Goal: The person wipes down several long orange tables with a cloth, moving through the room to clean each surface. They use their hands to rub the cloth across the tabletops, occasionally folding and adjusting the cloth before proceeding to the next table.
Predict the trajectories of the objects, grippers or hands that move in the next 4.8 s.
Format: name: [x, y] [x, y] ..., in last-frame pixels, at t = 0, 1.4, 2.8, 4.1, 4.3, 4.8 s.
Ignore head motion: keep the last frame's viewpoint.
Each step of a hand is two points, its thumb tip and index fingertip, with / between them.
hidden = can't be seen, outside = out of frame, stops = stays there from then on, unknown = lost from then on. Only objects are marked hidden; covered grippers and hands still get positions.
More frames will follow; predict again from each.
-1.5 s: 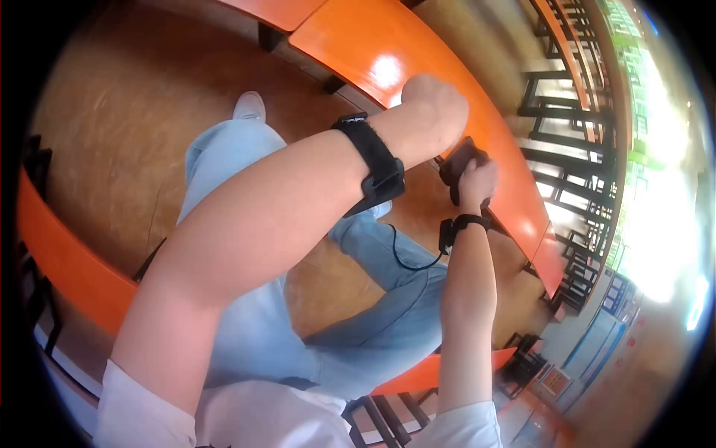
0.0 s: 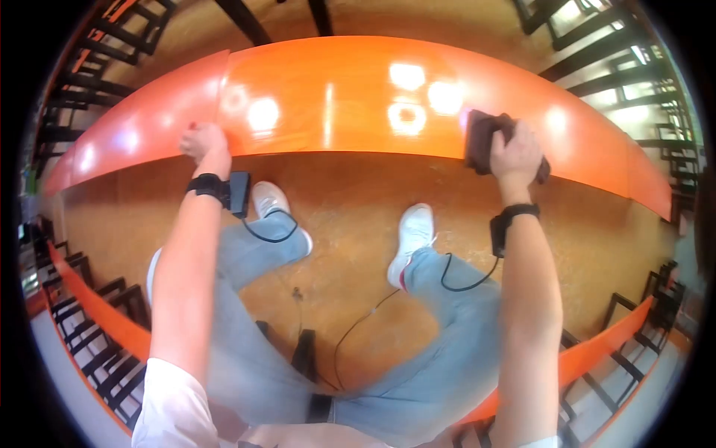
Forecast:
dark brown cloth: [492, 141] [525, 103] [339, 114] [372, 65] [423, 62] [542, 140]
right hand: [498, 131]/[513, 127] [528, 82]/[540, 81] [329, 92]/[344, 80] [362, 40]/[380, 29] [419, 33]/[440, 28] [554, 121]/[569, 130]

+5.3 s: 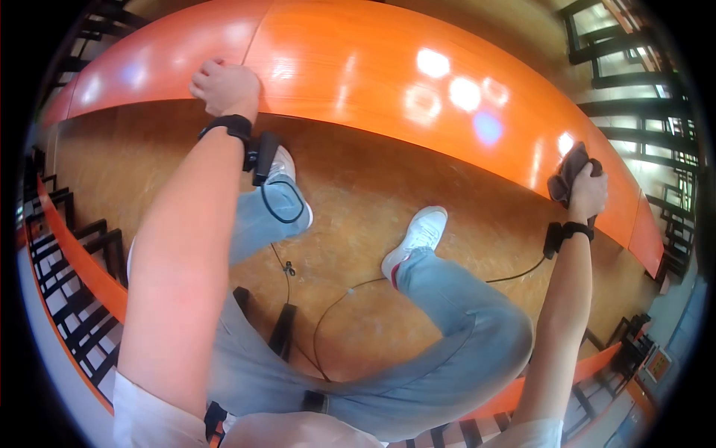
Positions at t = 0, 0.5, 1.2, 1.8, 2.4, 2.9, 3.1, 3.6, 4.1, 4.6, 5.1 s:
dark brown cloth: [572, 175] [574, 172] [573, 172] [575, 171] [581, 166] [586, 163] [585, 166] [553, 189] [435, 133] [408, 112] [497, 139]
right hand: [590, 163]/[598, 176] [593, 159]/[600, 170] [593, 159]/[601, 171] [595, 158]/[602, 169] [600, 154]/[608, 163] [605, 148]/[608, 150] [604, 155]/[610, 159] [565, 176]/[584, 178] [434, 118]/[454, 102] [407, 91]/[425, 72] [506, 131]/[527, 120]

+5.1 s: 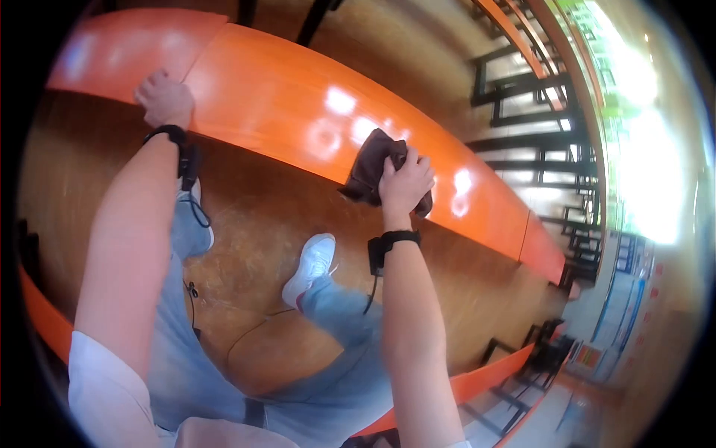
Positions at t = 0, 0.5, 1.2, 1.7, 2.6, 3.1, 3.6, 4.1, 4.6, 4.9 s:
dark brown cloth: [380, 169] [444, 170] [431, 206] [365, 231] [430, 269] [423, 280] [418, 282] [423, 286] [425, 289] [439, 291]
right hand: [389, 162]/[408, 153] [456, 158]/[469, 151] [441, 205]/[455, 202] [391, 219]/[397, 209] [462, 259]/[468, 249] [456, 276]/[460, 271] [457, 285]/[461, 282] [457, 280]/[458, 275] [460, 289]/[464, 284] [475, 290]/[476, 287]

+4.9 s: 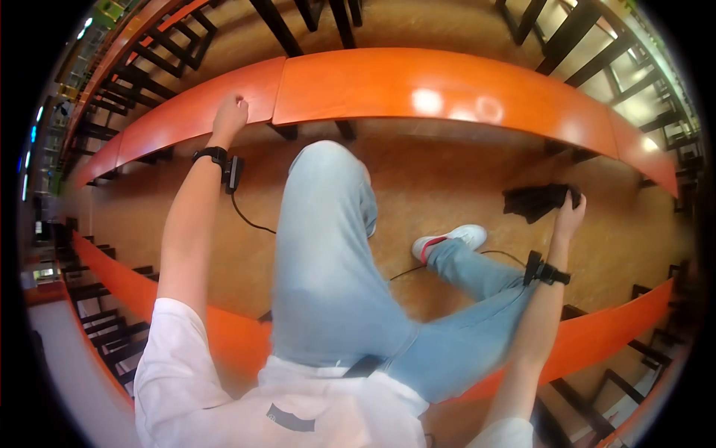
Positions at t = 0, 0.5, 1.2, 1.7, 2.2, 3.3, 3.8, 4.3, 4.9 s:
dark brown cloth: [538, 202] [574, 121] [539, 114] [562, 121] [598, 138] [478, 110] [476, 94] [568, 115] [619, 15]
left hand: [243, 101]/[240, 97] [268, 95]/[256, 97] [264, 102]/[252, 105] [258, 106]/[245, 105] [237, 116]/[230, 119] [377, 59]/[392, 54] unknown
right hand: [570, 189]/[572, 187] [608, 99]/[614, 101] [515, 103]/[527, 101] [541, 108]/[545, 105] [589, 132]/[590, 131] [449, 118]/[449, 105] [476, 102]/[462, 87] [573, 106]/[567, 93] unknown

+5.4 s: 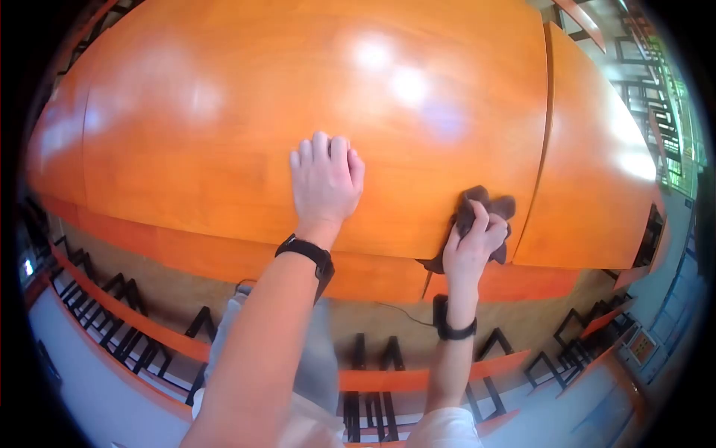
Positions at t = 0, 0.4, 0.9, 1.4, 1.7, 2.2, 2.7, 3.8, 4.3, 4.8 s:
dark brown cloth: [479, 222] [511, 165] [497, 240] [499, 234] [468, 249] hidden hidden [73, 261] [72, 245] [71, 232]
left hand: [353, 150]/[347, 152] [353, 149]/[348, 150] [351, 151]/[346, 152] [358, 156]/[349, 150] [216, 355]/[203, 357] outside outside [167, 366]/[171, 364] [102, 332]/[104, 331] [104, 333]/[107, 333]
right hand: [461, 225]/[475, 202] [517, 128]/[526, 105] [499, 240]/[512, 224] [511, 225]/[526, 211] [486, 250]/[503, 237] [276, 384]/[272, 375] [218, 365]/[220, 360] [73, 261]/[70, 257] [82, 253]/[84, 247] [70, 232]/[70, 229]

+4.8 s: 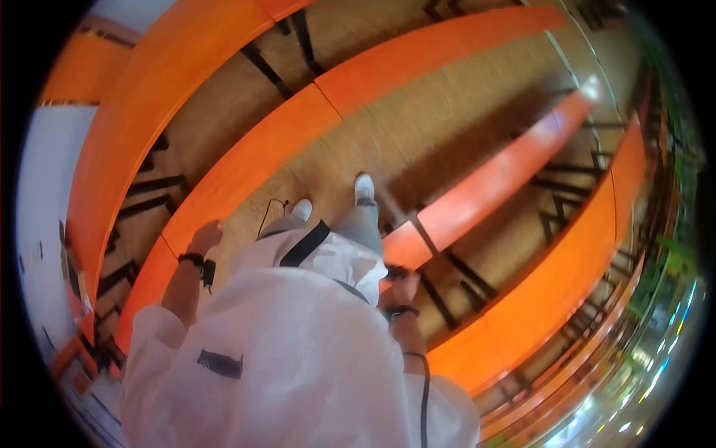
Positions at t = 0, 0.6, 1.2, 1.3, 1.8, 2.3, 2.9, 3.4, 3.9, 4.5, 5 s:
dark brown cloth: [395, 272] [412, 149] [186, 216] [219, 208] [151, 271] [118, 311] [109, 334] [106, 347] [111, 351] [117, 355] [115, 360]
left hand: [220, 228]/[218, 224] [270, 323]/[269, 319] [275, 351]/[275, 348] [258, 353]/[259, 350] [230, 356]/[233, 353] [230, 356]/[234, 351] [184, 380]/[187, 379] [174, 383]/[178, 381] [172, 393]/[173, 391] [153, 394]/[154, 393] [161, 393]/[162, 391]
right hand: [396, 275]/[402, 271] [393, 165]/[391, 154] [213, 214]/[205, 211] [235, 196]/[228, 192] [190, 233]/[191, 231] [126, 308]/[123, 307] [150, 277]/[152, 273] [108, 341]/[107, 340] [123, 339]/[124, 336] [114, 353]/[113, 351] [115, 358]/[114, 356]

